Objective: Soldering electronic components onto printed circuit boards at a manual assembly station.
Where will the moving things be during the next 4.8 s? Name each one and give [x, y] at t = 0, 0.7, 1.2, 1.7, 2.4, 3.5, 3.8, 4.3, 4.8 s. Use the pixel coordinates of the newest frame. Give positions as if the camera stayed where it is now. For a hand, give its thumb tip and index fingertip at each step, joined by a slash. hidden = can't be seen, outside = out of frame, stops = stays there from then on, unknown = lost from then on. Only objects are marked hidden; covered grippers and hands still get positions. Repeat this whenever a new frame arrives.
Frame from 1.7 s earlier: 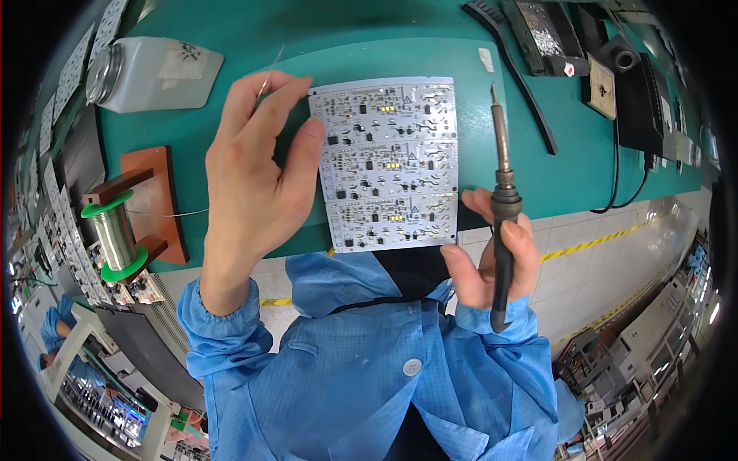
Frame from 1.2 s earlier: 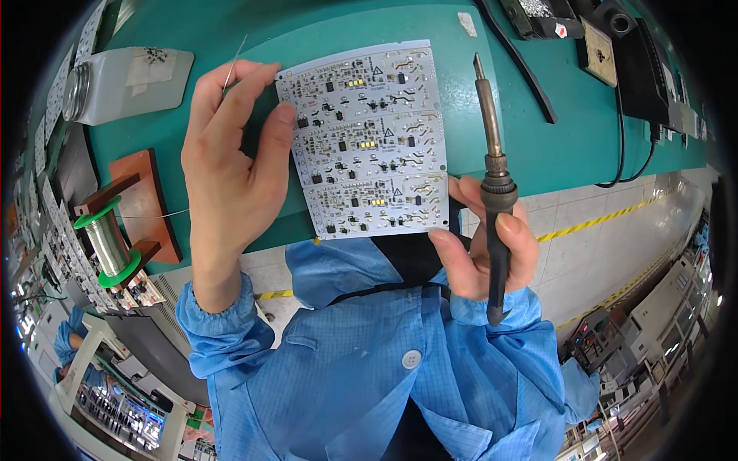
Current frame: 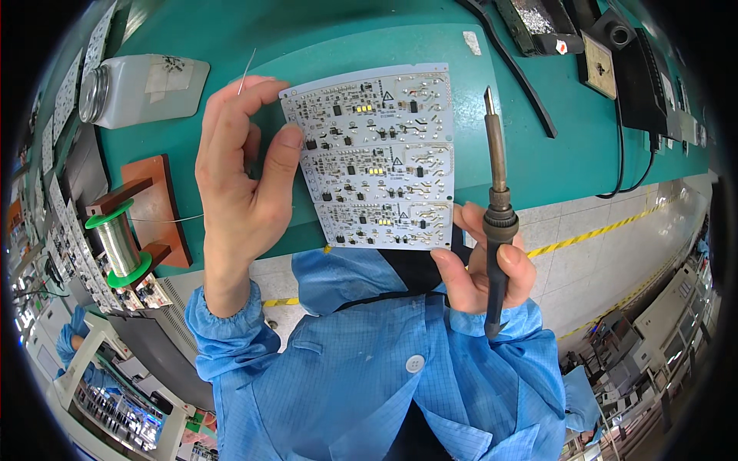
soldering iron: [499, 219] [491, 208] [495, 203] [494, 200] [493, 195] [494, 202] [512, 206] [518, 204] [521, 205]
solder wire strand: [241, 88] [228, 98] [232, 104] [234, 100] [247, 89] [247, 93] [254, 91] stops
left hand: [288, 132]/[282, 90] [285, 144]/[269, 104] [276, 143]/[270, 99] [273, 138]/[275, 91] [279, 125]/[290, 83] [278, 124]/[291, 84] [286, 125]/[299, 86] stops
right hand: [435, 257]/[503, 247] [441, 234]/[493, 229] [448, 232]/[495, 223] [448, 231]/[492, 219] [448, 230]/[491, 215] [434, 238]/[492, 223] [449, 244]/[513, 237] [459, 245]/[521, 232] [469, 245]/[525, 232]

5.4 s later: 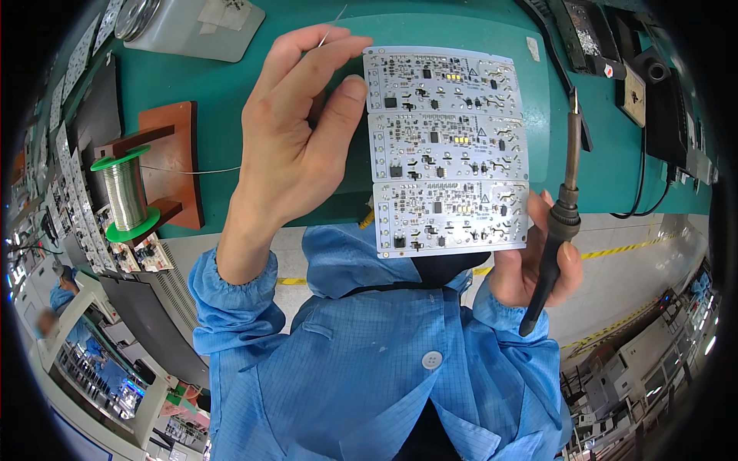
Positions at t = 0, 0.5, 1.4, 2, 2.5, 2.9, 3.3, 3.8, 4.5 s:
white circuit board panel: [447, 148] [445, 153] [441, 153] [438, 156] [432, 157] [436, 158] [438, 160] [438, 161] [447, 166]
soldering iron: [564, 219] [561, 235] [544, 242] [538, 247] [537, 248] [533, 250] [531, 251] [531, 250] [545, 246]
solder wire strand: [323, 41] [323, 40] [321, 39] [322, 40] [322, 39] [322, 38] [321, 41] [324, 40] [290, 139]
right hand: [495, 251]/[567, 248] [470, 261]/[551, 249] [449, 259]/[534, 268] [449, 261]/[530, 268] [442, 262]/[516, 245] [442, 264]/[508, 246] [442, 264]/[523, 274] [446, 265]/[523, 277] [467, 260]/[529, 262]

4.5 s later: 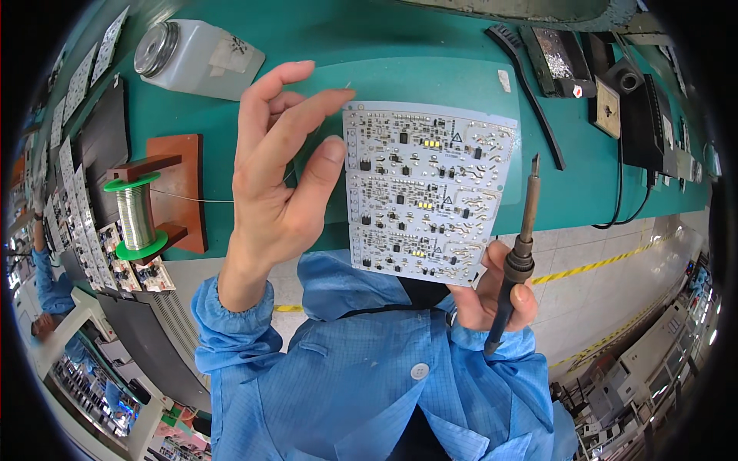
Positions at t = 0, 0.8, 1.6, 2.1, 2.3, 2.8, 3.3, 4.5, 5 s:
white circuit board panel: [424, 196] [425, 200] [418, 207] [416, 206] [416, 205] [419, 207] [484, 220] [477, 235] [466, 224]
soldering iron: [520, 262] [523, 255] [529, 251] [530, 250] [531, 252] [535, 255] [577, 244] [601, 247] [603, 241]
solder wire strand: [288, 175] [305, 171] stops
left hand: [329, 144]/[339, 100] [330, 158]/[338, 104] [327, 154]/[339, 106] [327, 153]/[339, 105] [323, 151]/[336, 105] [317, 133]/[335, 91] [345, 220]/[359, 190] [421, 229]/[385, 174] [379, 190]/[375, 155]
right hand: [449, 280]/[504, 277] [456, 286]/[522, 278] [467, 285]/[530, 279] [469, 282]/[533, 280] [466, 283]/[532, 283] [458, 285]/[532, 285] [528, 314]/[585, 269] [510, 270]/[594, 281] [518, 263]/[597, 275]

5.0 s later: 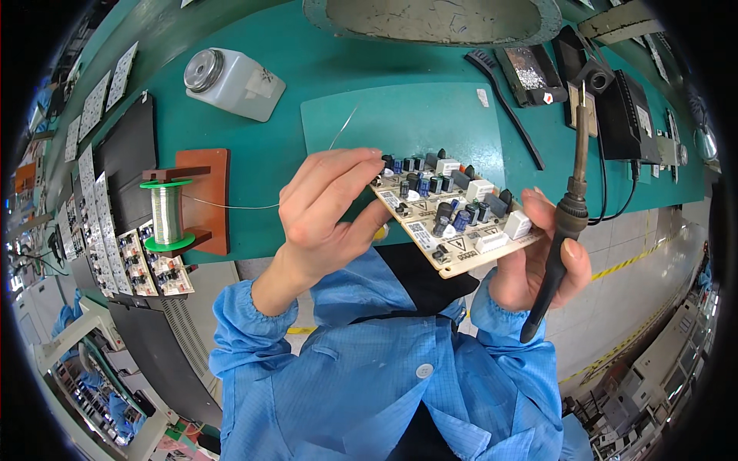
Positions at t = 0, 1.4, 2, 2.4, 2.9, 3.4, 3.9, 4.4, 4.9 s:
white circuit board panel: [453, 213] [472, 223] [467, 224] [477, 236] [484, 241] [491, 248] [487, 249] [483, 243] [477, 237]
soldering iron: [572, 213] [586, 213] [568, 184] [578, 166] [586, 159] [599, 176] [594, 174] [590, 166] [584, 160]
left hand: [382, 196]/[378, 164] [403, 205]/[400, 183] [390, 232]/[381, 233] [383, 265]/[389, 259] [378, 256]/[397, 257] [385, 266]/[402, 262] [385, 268]/[399, 268] [391, 258]/[399, 265] [395, 240]/[402, 253]
right hand: [502, 244]/[568, 240] [528, 243]/[589, 238] [556, 235]/[577, 195] [563, 204]/[584, 172] [579, 197]/[592, 169] [590, 221]/[600, 180] [588, 217]/[595, 179] [582, 202]/[592, 170] [572, 181]/[580, 164]

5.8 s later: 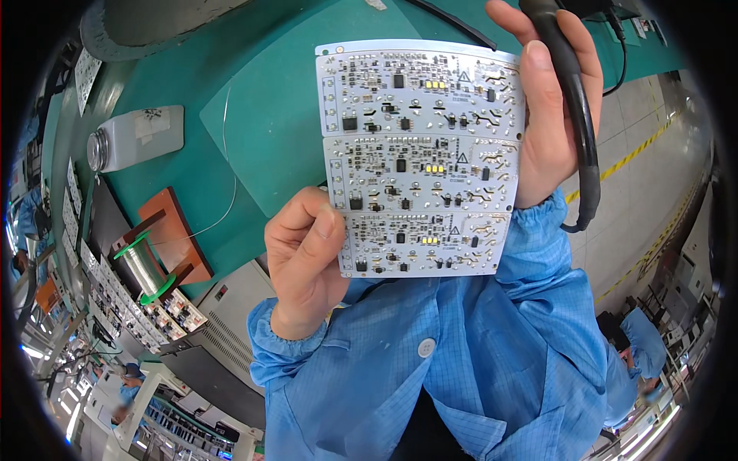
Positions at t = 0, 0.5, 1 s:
soldering iron: [547, 21] [559, 29] [564, 26]
left hand: [319, 213]/[338, 222] [314, 198]/[339, 205] [315, 202]/[338, 212]
right hand: [545, 46]/[553, 16] [551, 41]/[556, 19] [548, 51]/[558, 40]

